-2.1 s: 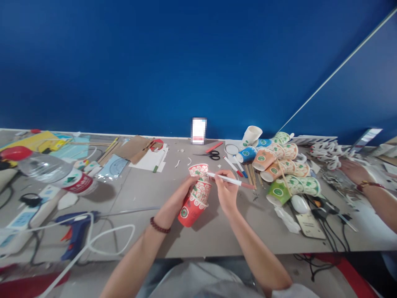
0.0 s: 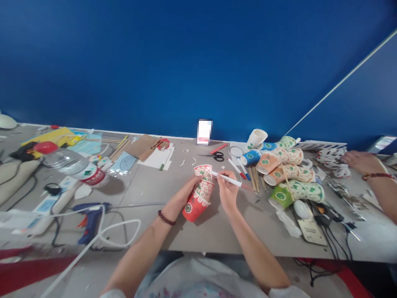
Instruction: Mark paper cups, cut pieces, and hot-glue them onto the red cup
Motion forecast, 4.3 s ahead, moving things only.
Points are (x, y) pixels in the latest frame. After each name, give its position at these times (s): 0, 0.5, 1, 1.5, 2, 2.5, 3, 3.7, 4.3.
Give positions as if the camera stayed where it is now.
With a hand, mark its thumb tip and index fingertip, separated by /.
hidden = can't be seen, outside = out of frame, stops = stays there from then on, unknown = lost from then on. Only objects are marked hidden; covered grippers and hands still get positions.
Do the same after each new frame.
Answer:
red and patterned paper cup stack: (200, 194) (201, 193) (201, 195) (201, 192) (199, 193) (198, 193) (198, 193) (199, 191) (206, 183)
left hand: (204, 177)/(207, 180) (204, 176)/(209, 179) (205, 176)/(209, 178) (204, 176)/(208, 179) (204, 177)/(205, 171) (205, 177)/(206, 171) (205, 178)/(205, 171) (204, 176)/(206, 171) (191, 174)/(190, 168)
right hand: (218, 175)/(220, 175) (219, 174)/(220, 174) (220, 173)/(221, 173) (219, 172)/(220, 172) (216, 175)/(217, 174) (217, 175)/(218, 175) (217, 175)/(217, 176) (224, 172)/(223, 169) (209, 177)/(215, 169)

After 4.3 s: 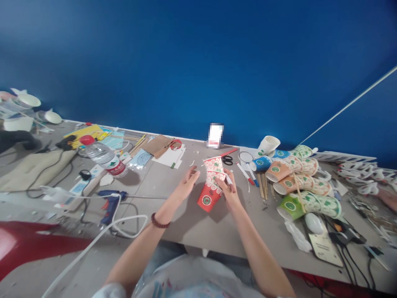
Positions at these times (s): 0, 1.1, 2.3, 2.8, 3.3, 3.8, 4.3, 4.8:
white marker with red cap: (230, 183) (229, 182) (231, 180) (233, 181) (228, 183) (235, 188) stops
blue hot glue gun: (112, 203) (110, 205) (155, 174) stops
left hand: (199, 173)/(198, 169) (109, 213)/(105, 209) (153, 181)/(152, 177) (196, 180)/(195, 176) (211, 171)/(215, 170) (203, 173)/(214, 179) (207, 171)/(212, 171) (209, 174)/(211, 168)
right hand: (216, 179)/(222, 171) (216, 179)/(222, 171) (219, 176)/(225, 170) (220, 177)/(227, 169) (218, 181)/(223, 169) (226, 178)/(222, 174) stops

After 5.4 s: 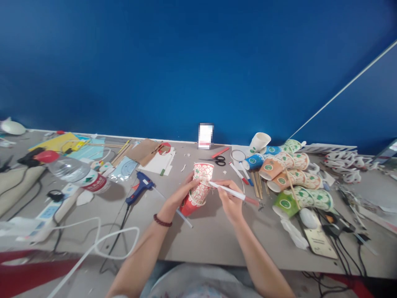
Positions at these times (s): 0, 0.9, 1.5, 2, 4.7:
red and patterned paper cup stack: (198, 190) (199, 190) (198, 189) (199, 190) (213, 179)
left hand: (201, 179)/(204, 172) (201, 180)/(204, 173) (201, 179)/(203, 173) (201, 179)/(204, 173) (210, 198)/(207, 201)
right hand: (219, 187)/(216, 186) (221, 184)/(217, 182) (219, 187)/(216, 187) (222, 184)/(220, 184) (209, 188)/(223, 172)

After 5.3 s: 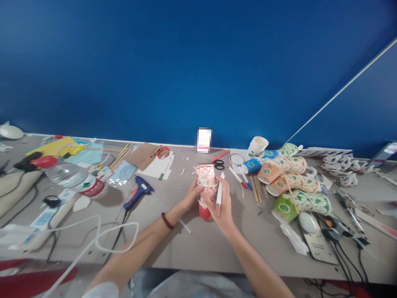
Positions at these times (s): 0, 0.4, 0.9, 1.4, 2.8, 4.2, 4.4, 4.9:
red and patterned paper cup stack: (207, 191) (201, 193) (198, 190) (200, 193) stops
white marker with red cap: (219, 197) (234, 186) (222, 174) (225, 176) stops
left hand: (203, 185)/(207, 176) (193, 178)/(208, 187) (189, 174)/(204, 181) (194, 176)/(206, 182) (194, 176)/(207, 184) (194, 176)/(207, 184) (194, 176)/(207, 184) (192, 178)/(208, 180)
right hand: (204, 194)/(216, 179) (225, 179)/(219, 173) (210, 171)/(209, 169) (210, 174)/(209, 175) (212, 178)/(211, 179) (213, 177)/(212, 179) (212, 177)/(212, 179) (213, 173)/(212, 174)

